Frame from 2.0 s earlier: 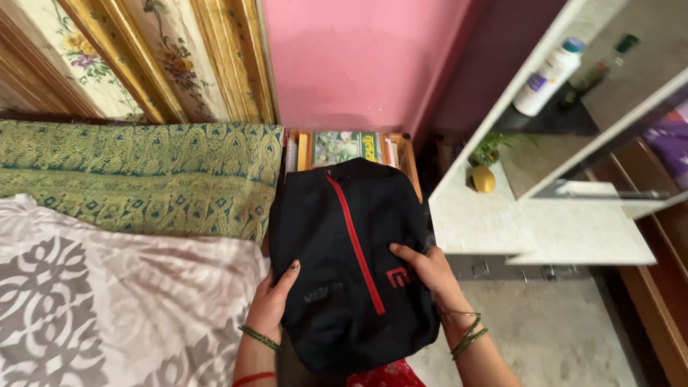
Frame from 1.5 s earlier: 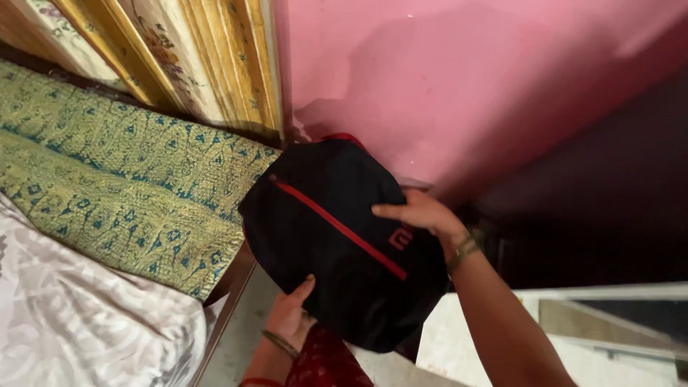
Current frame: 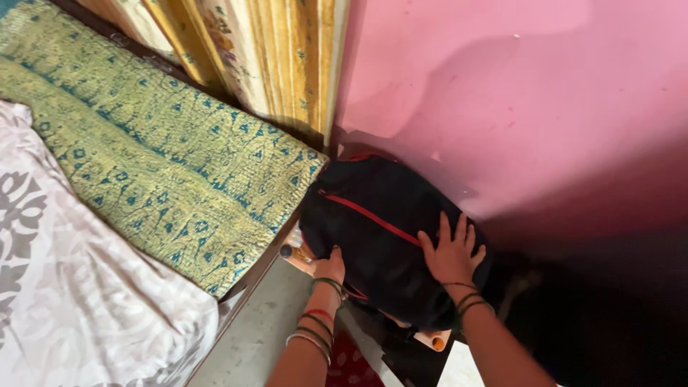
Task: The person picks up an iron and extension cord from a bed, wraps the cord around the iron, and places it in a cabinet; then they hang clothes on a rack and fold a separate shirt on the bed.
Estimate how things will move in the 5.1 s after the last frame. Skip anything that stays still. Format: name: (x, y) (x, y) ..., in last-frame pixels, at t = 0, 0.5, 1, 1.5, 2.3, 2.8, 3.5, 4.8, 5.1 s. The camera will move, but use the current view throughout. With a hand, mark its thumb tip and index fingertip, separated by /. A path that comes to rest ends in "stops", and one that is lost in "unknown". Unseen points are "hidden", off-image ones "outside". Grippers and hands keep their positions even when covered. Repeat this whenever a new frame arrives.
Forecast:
black backpack with red zipper: (389, 239) (378, 264) (277, 351) (277, 351) hidden hidden hidden hidden hidden
left hand: (336, 247)/(313, 264) (267, 261)/(212, 249) outside outside outside outside outside outside outside
right hand: (420, 235)/(445, 213) (318, 246)/(347, 210) outside/(40, 336) outside outside outside outside outside outside

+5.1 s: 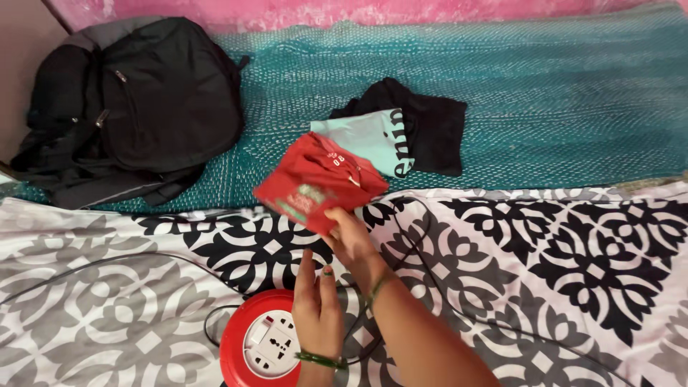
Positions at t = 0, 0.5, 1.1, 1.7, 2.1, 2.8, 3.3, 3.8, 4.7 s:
red printed T-shirt: (320, 183) outside outside outside outside outside outside outside outside
left hand: (328, 270)/(310, 251) outside outside outside outside outside outside outside outside/(421, 354)
right hand: (332, 213)/(327, 209) outside outside outside outside outside outside outside outside/(469, 386)

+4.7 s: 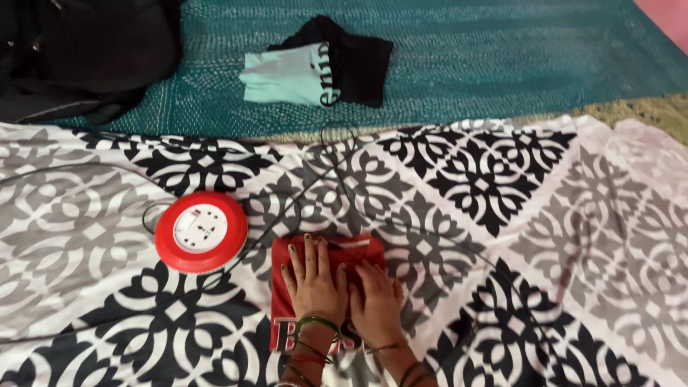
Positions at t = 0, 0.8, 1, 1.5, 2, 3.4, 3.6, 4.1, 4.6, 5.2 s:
red printed T-shirt: (331, 288) (329, 268) stops
black and mint collared shirt: (290, 74) (290, 74) (290, 74) (304, 128) (409, 281) outside outside outside outside (335, 256)
left hand: (341, 266)/(319, 238) (316, 193)/(293, 169) (316, 187)/(291, 165) (317, 194)/(297, 176) (288, 315)/(293, 300) outside outside outside outside (279, 326)/(279, 307)
right hand: (352, 288)/(357, 262) (306, 122)/(306, 123) (301, 86)/(302, 95) (335, 129)/(321, 123) (458, 281)/(438, 256) outside outside outside outside (387, 324)/(389, 304)

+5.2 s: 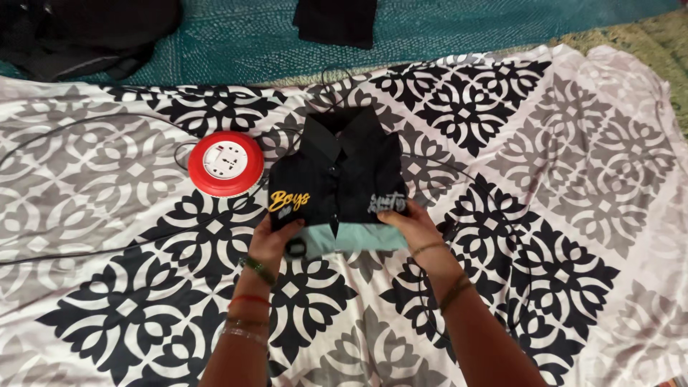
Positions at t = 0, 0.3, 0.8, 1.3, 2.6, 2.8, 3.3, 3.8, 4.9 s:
black and mint collared shirt: (338, 185) (337, 201) (346, 187) stops
folded black garment: (335, 22) (335, 22) (335, 22) (335, 22) (335, 22) (335, 22) (336, 7) (339, 29) (319, 284)
left hand: (298, 227)/(296, 215) (295, 233)/(288, 219) (348, 217)/(343, 187) (349, 211)/(342, 186) (340, 102)/(325, 80) (340, 103)/(324, 82) (339, 101)/(323, 80) (339, 102)/(323, 79) (297, 302)/(296, 288)
right hand: (382, 219)/(384, 207) (384, 226)/(389, 217) (352, 208)/(352, 188) (351, 206)/(350, 186) (356, 57)/(353, 61) (352, 34)/(348, 49) (340, 13)/(341, 24) (352, 31)/(350, 35) (360, 300)/(348, 293)

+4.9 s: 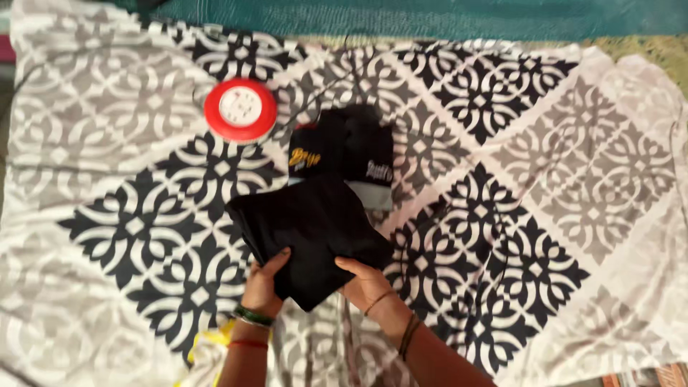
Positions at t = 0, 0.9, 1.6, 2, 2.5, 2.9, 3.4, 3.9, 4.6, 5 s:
red printed T-shirt: (304, 126) (304, 126) (211, 212) (230, 270) (224, 281) (224, 281) (223, 274) (218, 287) hidden hidden
black and mint collared shirt: (342, 153) (349, 154) (311, 210) (310, 255) (306, 257) (306, 253) (306, 258) (313, 266) (321, 305) (272, 330)
folded black garment: (310, 239) (294, 267) (267, 306) (238, 240) (231, 247) (231, 247) (230, 245) (236, 248) hidden hidden
left hand: (287, 250)/(288, 239) (260, 284)/(260, 280) (250, 274)/(262, 275) (247, 284)/(261, 282) (259, 288)/(236, 287) (259, 278)/(233, 279) (272, 281)/(262, 284) (270, 304)/(281, 295) outside/(252, 386) outside
right hand: (344, 259)/(334, 252) (351, 171)/(341, 183) (340, 255)/(334, 249) (328, 292)/(335, 286) (357, 276)/(356, 278) (348, 280)/(364, 268) (324, 266)/(341, 259) (348, 280)/(346, 270) (365, 371)/(332, 325) outside/(276, 370)

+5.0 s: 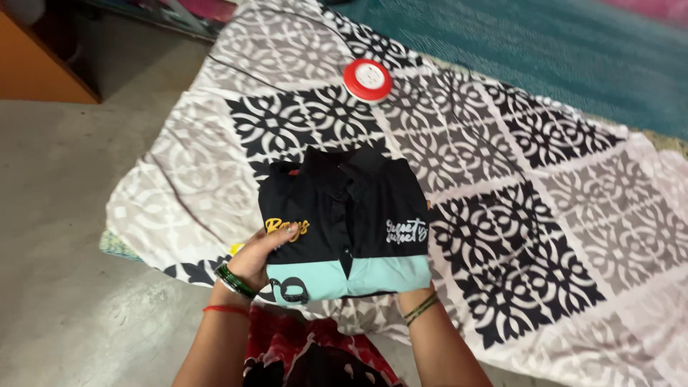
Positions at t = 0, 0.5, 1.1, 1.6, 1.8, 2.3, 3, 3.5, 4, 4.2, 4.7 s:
black and mint collared shirt: (344, 226) (168, 205) (4, 134) outside outside outside outside outside outside outside outside
folded black garment: hidden hidden hidden outside outside (37, 23) hidden hidden hidden hidden hidden
orange wooden door: (38, 59) (38, 59) (38, 59) (38, 59) (38, 59) (38, 59) outside outside hidden hidden hidden
left hand: (294, 226)/(300, 223) (98, 226)/(122, 210) outside outside outside outside outside outside outside outside outside
right hand: (409, 221)/(382, 198) (229, 193)/(216, 174) (68, 111)/(68, 106) (34, 46)/(40, 52) (10, 28)/(20, 35) outside/(52, 5) outside outside outside outside outside

